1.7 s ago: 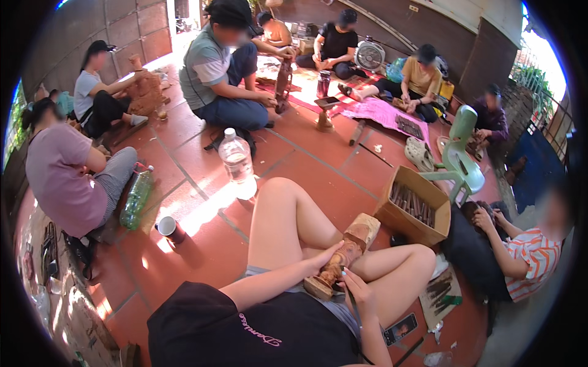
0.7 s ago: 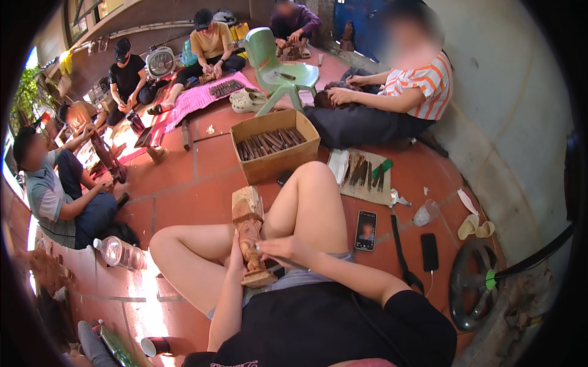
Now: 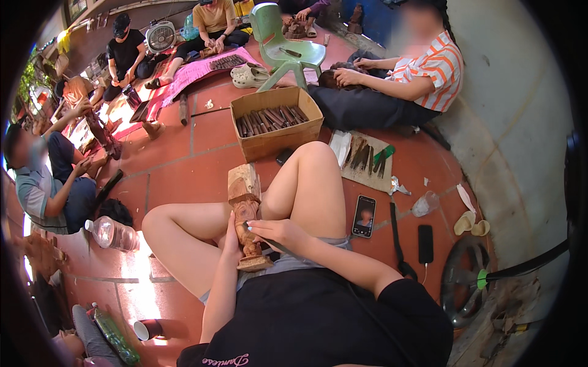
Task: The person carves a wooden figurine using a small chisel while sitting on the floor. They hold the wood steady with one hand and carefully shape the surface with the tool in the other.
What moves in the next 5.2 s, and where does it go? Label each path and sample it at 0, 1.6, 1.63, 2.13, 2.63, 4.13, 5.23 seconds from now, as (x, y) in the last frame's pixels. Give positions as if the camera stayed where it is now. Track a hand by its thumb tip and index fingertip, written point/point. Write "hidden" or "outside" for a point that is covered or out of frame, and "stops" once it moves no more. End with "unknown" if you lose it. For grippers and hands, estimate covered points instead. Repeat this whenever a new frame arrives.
flat metal chisel: (274, 244) (255, 201) (255, 201) (257, 201) (265, 188) (281, 231) (279, 243)
left hand: (230, 211)/(251, 214) (221, 214)/(251, 216) (221, 214)/(251, 216) (225, 214)/(250, 217) (227, 215)/(244, 218) (238, 213)/(241, 215) (235, 214)/(239, 211)
right hand: (261, 239)/(253, 228) (252, 212)/(255, 214) (252, 212)/(255, 214) (255, 203)/(257, 214) (261, 192)/(257, 201) (261, 224)/(259, 217) (266, 236)/(254, 229)

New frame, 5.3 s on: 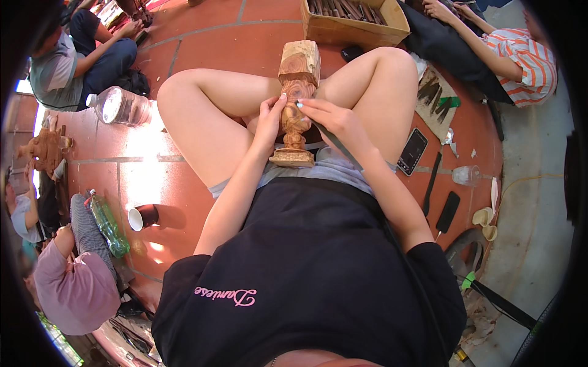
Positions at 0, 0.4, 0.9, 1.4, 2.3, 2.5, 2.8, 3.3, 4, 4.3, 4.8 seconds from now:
flat metal chisel: (329, 134) (336, 140) (328, 146) (335, 140) (348, 142) (344, 146) (340, 144) (339, 148) (325, 139) (330, 143) (349, 100)
left hand: (279, 94)/(285, 98) (281, 95)/(291, 101) (282, 95)/(291, 103) (293, 96)/(270, 83) (310, 130)/(283, 85) (310, 129)/(284, 86) (307, 128)/(283, 88) (303, 131)/(281, 89) (298, 120)/(277, 92) stops
right hand: (315, 124)/(304, 110) (315, 127)/(305, 115) (313, 131)/(302, 119) (313, 124)/(309, 113) (323, 124)/(321, 113) (324, 126)/(320, 115) (321, 125)/(317, 115) (321, 129)/(317, 120) (318, 129)/(311, 118) (315, 127)/(313, 116) (317, 94)/(319, 88)

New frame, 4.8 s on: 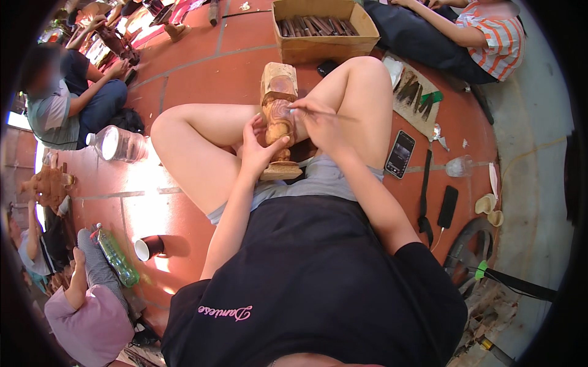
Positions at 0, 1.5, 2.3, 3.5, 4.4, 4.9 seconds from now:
flat metal chisel: (326, 115) (282, 122) (288, 106) (312, 176) (304, 162) (306, 124)
left hand: (286, 139)/(260, 116) (272, 129)/(278, 123) (285, 108)/(288, 103) (297, 162)/(305, 155) (285, 149)/(291, 137) (289, 113)/(289, 104)
right hand: (295, 114)/(297, 109) (283, 133)/(289, 103) (286, 108)/(284, 94) (306, 154)/(296, 133) (301, 162)/(299, 153) (300, 123)/(297, 117)

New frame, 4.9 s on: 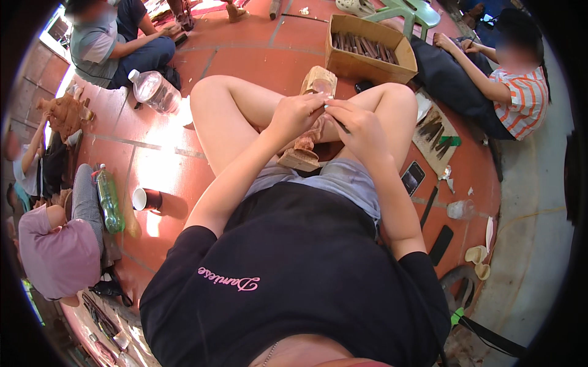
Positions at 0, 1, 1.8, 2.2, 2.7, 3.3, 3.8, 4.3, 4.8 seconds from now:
flat metal chisel: (338, 122) (330, 119) (332, 146) (325, 160) (329, 167) (330, 171) (341, 132) (341, 171) (341, 156)
left hand: (324, 111)/(326, 103) (317, 114)/(320, 105) (314, 134)/(315, 123) (313, 141)/(318, 128) (312, 146)/(316, 133) (315, 151)/(319, 141) (322, 120)/(325, 111) (319, 151)/(325, 138) (323, 138)/(326, 128)
right hand: (333, 120)/(332, 114) (332, 123)/(328, 116) (329, 142)/(327, 135) (325, 154)/(322, 146) (326, 159)/(324, 152) (327, 165)/(328, 159) (334, 130)/(334, 123) (334, 162)/(333, 154) (335, 151)/(336, 143)

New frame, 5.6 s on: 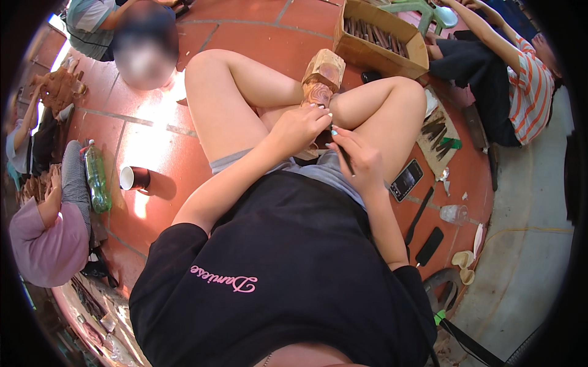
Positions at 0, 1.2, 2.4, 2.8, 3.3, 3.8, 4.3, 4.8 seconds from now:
flat metal chisel: (342, 151) (364, 89) (354, 110) (356, 116) (366, 100) (360, 96) (355, 77) (343, 74)
left hand: (321, 127)/(326, 117) (320, 115)/(305, 78) (322, 128)/(324, 86) (324, 125)/(312, 81) (308, 96)/(311, 98) stops
right hand: (334, 146)/(337, 137) (345, 90)/(343, 90) (337, 104)/(338, 97) (336, 109)/(337, 101) (364, 95)/(355, 95) (348, 97)/(347, 98) (337, 83)/(337, 87) (325, 86)/(326, 86)

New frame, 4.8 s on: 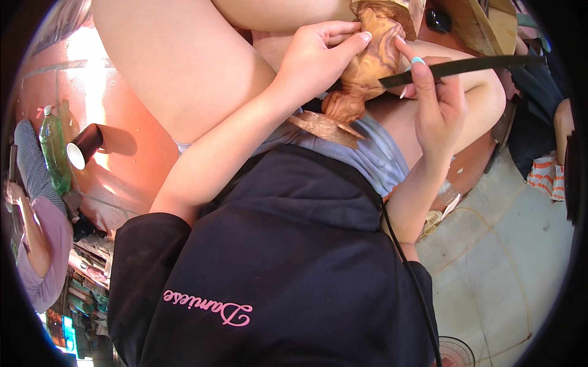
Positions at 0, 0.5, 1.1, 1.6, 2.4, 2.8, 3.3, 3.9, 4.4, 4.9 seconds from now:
carved wooden figurine: (375, 53) (367, 54) (371, 53) (368, 53) (370, 54) (369, 52) (365, 47) (364, 40) stops
flat metal chisel: (458, 67) (441, 41) (440, 38) (450, 28) (447, 23) (457, 23) (442, 35) (453, 22) (433, 23) (462, 39)
left hand: (365, 37)/(364, 29) (368, 30)/(363, 35) (367, 27)/(362, 37) (371, 28)/(360, 35) (368, 29)/(359, 35) (380, 39)/(354, 34) (382, 76)/(346, 33) (370, 86)/(345, 37) (367, 79)/(359, 43) (366, 67)/(358, 48)
right hand: (415, 63)/(410, 54) (415, 42)/(412, 46) (413, 42)/(410, 40) (423, 31)/(417, 31) (421, 24)/(413, 23) (429, 19)/(425, 22) (420, 42)/(418, 42) (423, 17)/(414, 13) (407, 27)/(398, 27) (426, 27)/(417, 22)

